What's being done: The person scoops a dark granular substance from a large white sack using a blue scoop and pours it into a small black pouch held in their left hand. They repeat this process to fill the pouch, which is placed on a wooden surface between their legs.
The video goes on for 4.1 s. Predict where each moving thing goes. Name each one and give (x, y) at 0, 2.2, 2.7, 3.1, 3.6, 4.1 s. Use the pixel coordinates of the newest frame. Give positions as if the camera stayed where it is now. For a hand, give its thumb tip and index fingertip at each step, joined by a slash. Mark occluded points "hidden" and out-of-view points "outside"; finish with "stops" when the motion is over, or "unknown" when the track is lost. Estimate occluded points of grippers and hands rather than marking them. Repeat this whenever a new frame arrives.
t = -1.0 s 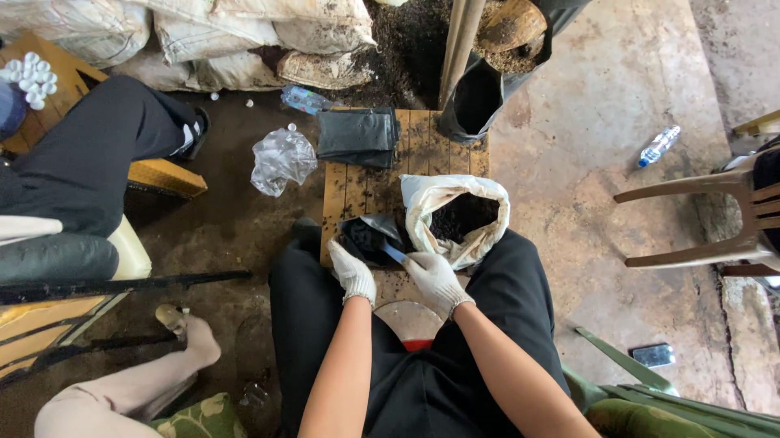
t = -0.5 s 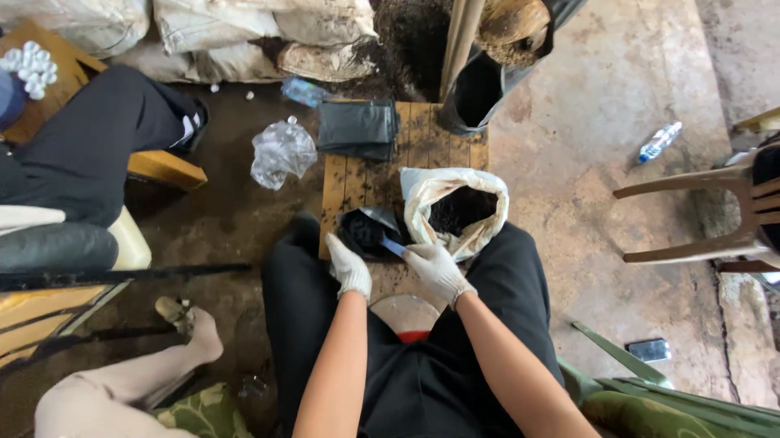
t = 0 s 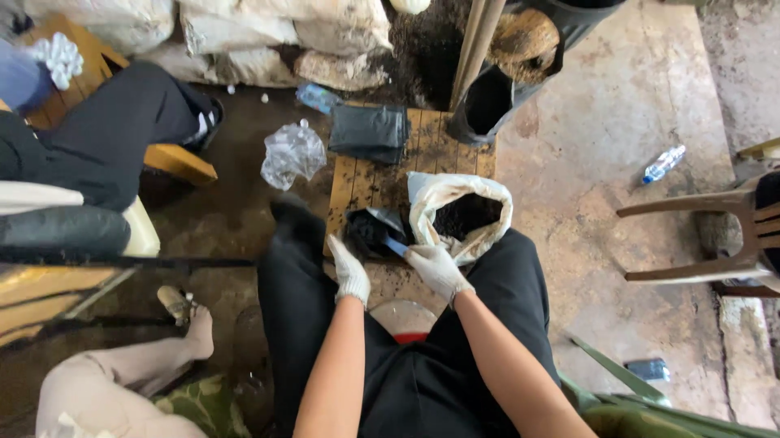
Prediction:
left hand: (346, 269)/(340, 249) (336, 240)/(332, 238) (333, 264)/(335, 243) (328, 240)/(330, 238) (346, 261)/(341, 246) (338, 255)/(335, 241)
right hand: (404, 253)/(403, 248) (419, 258)/(416, 251) (415, 257)/(413, 251) (410, 257)/(409, 250) stops

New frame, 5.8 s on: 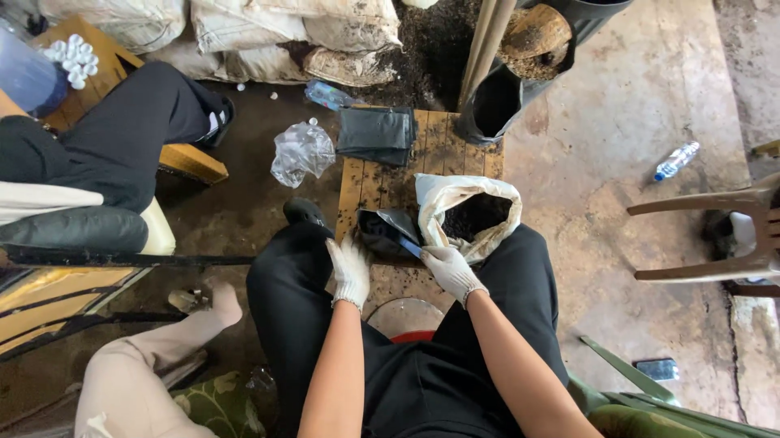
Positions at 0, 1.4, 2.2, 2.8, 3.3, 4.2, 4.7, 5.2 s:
blue scoop: (406, 243) (410, 248) (412, 254) (416, 253) (420, 252) (426, 260) (417, 260) (409, 249)
small black pouch: (386, 235) (386, 235) (394, 246) (394, 245) (398, 247) (401, 250) (392, 249) (391, 245)
left hand: (326, 251)/(347, 231) (326, 253)/(346, 235) (329, 239)/(348, 231) (326, 241)/(344, 232) (333, 238)/(352, 231) (342, 237)/(360, 234) (338, 247)/(356, 240) (333, 256)/(350, 243)
right hand: (419, 256)/(417, 249) (422, 258)/(422, 251) (429, 266)/(427, 260) (434, 265)/(434, 258) (433, 260)/(431, 250) (444, 268)/(443, 261) (431, 267)/(432, 260) (428, 258)/(429, 252)

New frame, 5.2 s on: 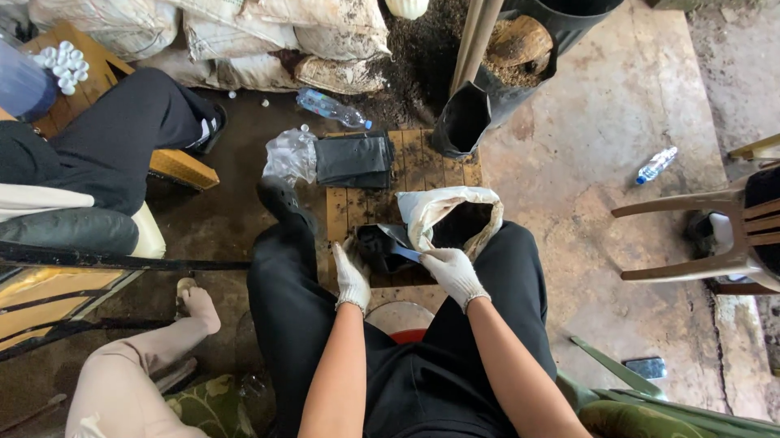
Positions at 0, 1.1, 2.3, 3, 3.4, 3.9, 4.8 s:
blue scoop: (401, 251) (402, 256) (396, 245) (452, 221) (463, 235) (461, 231) (457, 230)
left hand: (326, 260)/(342, 248) (327, 241)/(344, 244) (326, 240)/(344, 240) (343, 279)/(343, 252) (328, 247)/(343, 238) (325, 248)/(345, 239) (357, 279)/(348, 260)
right hand: (420, 259)/(420, 254) (419, 262)/(422, 258) (419, 257)/(417, 253) (479, 241)/(480, 237) (472, 243)/(482, 245) (471, 235)/(481, 236) (465, 238)/(474, 237)

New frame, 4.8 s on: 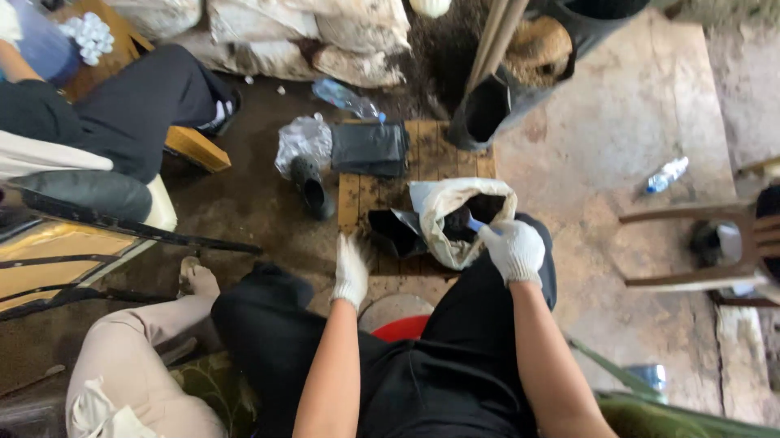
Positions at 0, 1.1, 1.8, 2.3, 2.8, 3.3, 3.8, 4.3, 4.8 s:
blue scoop: (472, 224) (465, 239) (476, 238) (473, 231) (420, 235) (424, 245) (434, 254) (423, 245) (425, 251)
left hand: (367, 269)/(358, 251) (364, 219)/(361, 225) (364, 217)/(362, 221) (377, 227)/(358, 227) (369, 259)/(360, 237) (358, 217)/(353, 220) (368, 224)/(360, 227) (348, 235)/(345, 241) (387, 234)/(364, 235)
right hand: (480, 231)/(488, 231) (470, 252)/(468, 242) (479, 252)/(479, 241) (481, 255)/(483, 240) (439, 262)/(431, 242) (439, 265)/(430, 248) (441, 265)/(433, 249) (433, 260)/(427, 243) (434, 263)/(429, 250)

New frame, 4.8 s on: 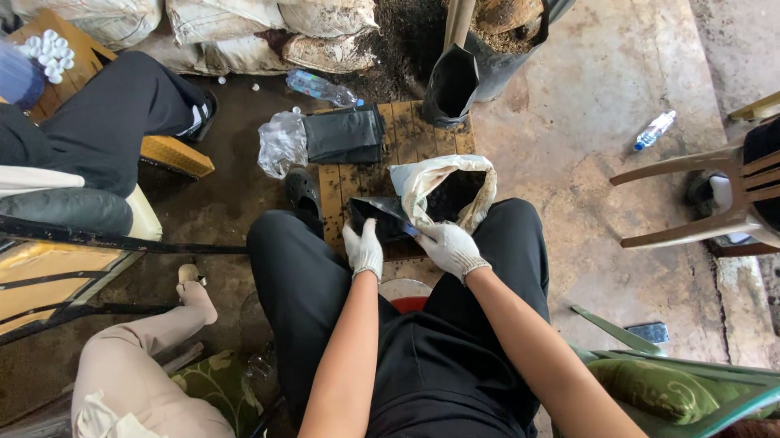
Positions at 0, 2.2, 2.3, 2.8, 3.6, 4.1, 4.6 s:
blue scoop: (408, 229) (406, 217) (405, 214) (416, 223) (482, 200) (499, 214) (495, 214)
small black pouch: (379, 219) (377, 214) (376, 209) (381, 213) (417, 183) stops
white sack of dark soil: (447, 195) (447, 195) (447, 195) (447, 195) (446, 191) (452, 188) (463, 191)
left hand: (371, 216)/(350, 219) (330, 211)/(332, 215) (332, 210)/(336, 207) (338, 214)/(336, 220) (420, 170)/(410, 159) (430, 147)/(423, 148) (456, 155)/(457, 140)
right hand: (417, 239)/(412, 227) (411, 213)/(402, 214) (413, 215)/(404, 215) (425, 228)/(417, 223) (507, 211)/(496, 209) (500, 222)/(494, 217) (497, 220)/(489, 213)

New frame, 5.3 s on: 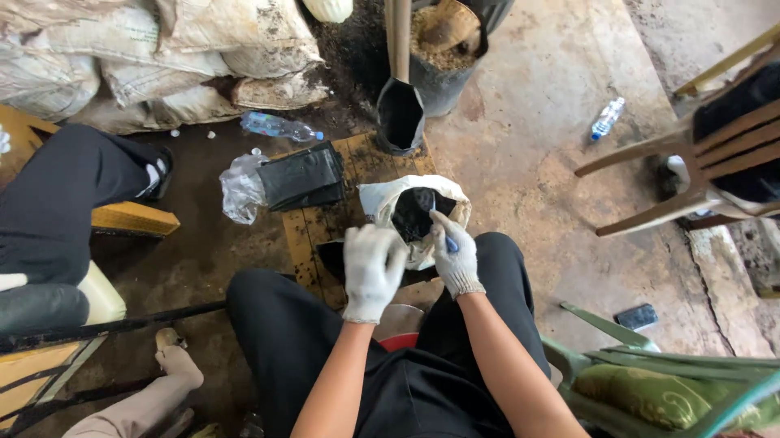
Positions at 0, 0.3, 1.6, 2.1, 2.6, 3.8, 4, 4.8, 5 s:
blue scoop: (434, 215) (417, 219) (406, 231) (404, 239) (409, 232) (425, 223) (433, 224) (377, 256) (369, 260)
small black pouch: (334, 258) (334, 258) (336, 263) (341, 261) (348, 259) (350, 260) (348, 260) stops
left hand: (401, 244)/(397, 235) (319, 239)/(301, 234) (321, 292)/(315, 264) (304, 249)/(301, 255) (325, 243)/(318, 245) (318, 245)/(314, 249) (312, 246)/(311, 251) (325, 270)/(293, 251) (317, 265)/(291, 258)
right hand: (438, 228)/(429, 211) (423, 234)/(410, 225) (418, 228)/(407, 238) (422, 230)/(414, 243) (421, 227)/(412, 242) (464, 215)/(434, 220) (477, 218)/(447, 222) (420, 238)/(401, 257) (395, 252)/(377, 268)

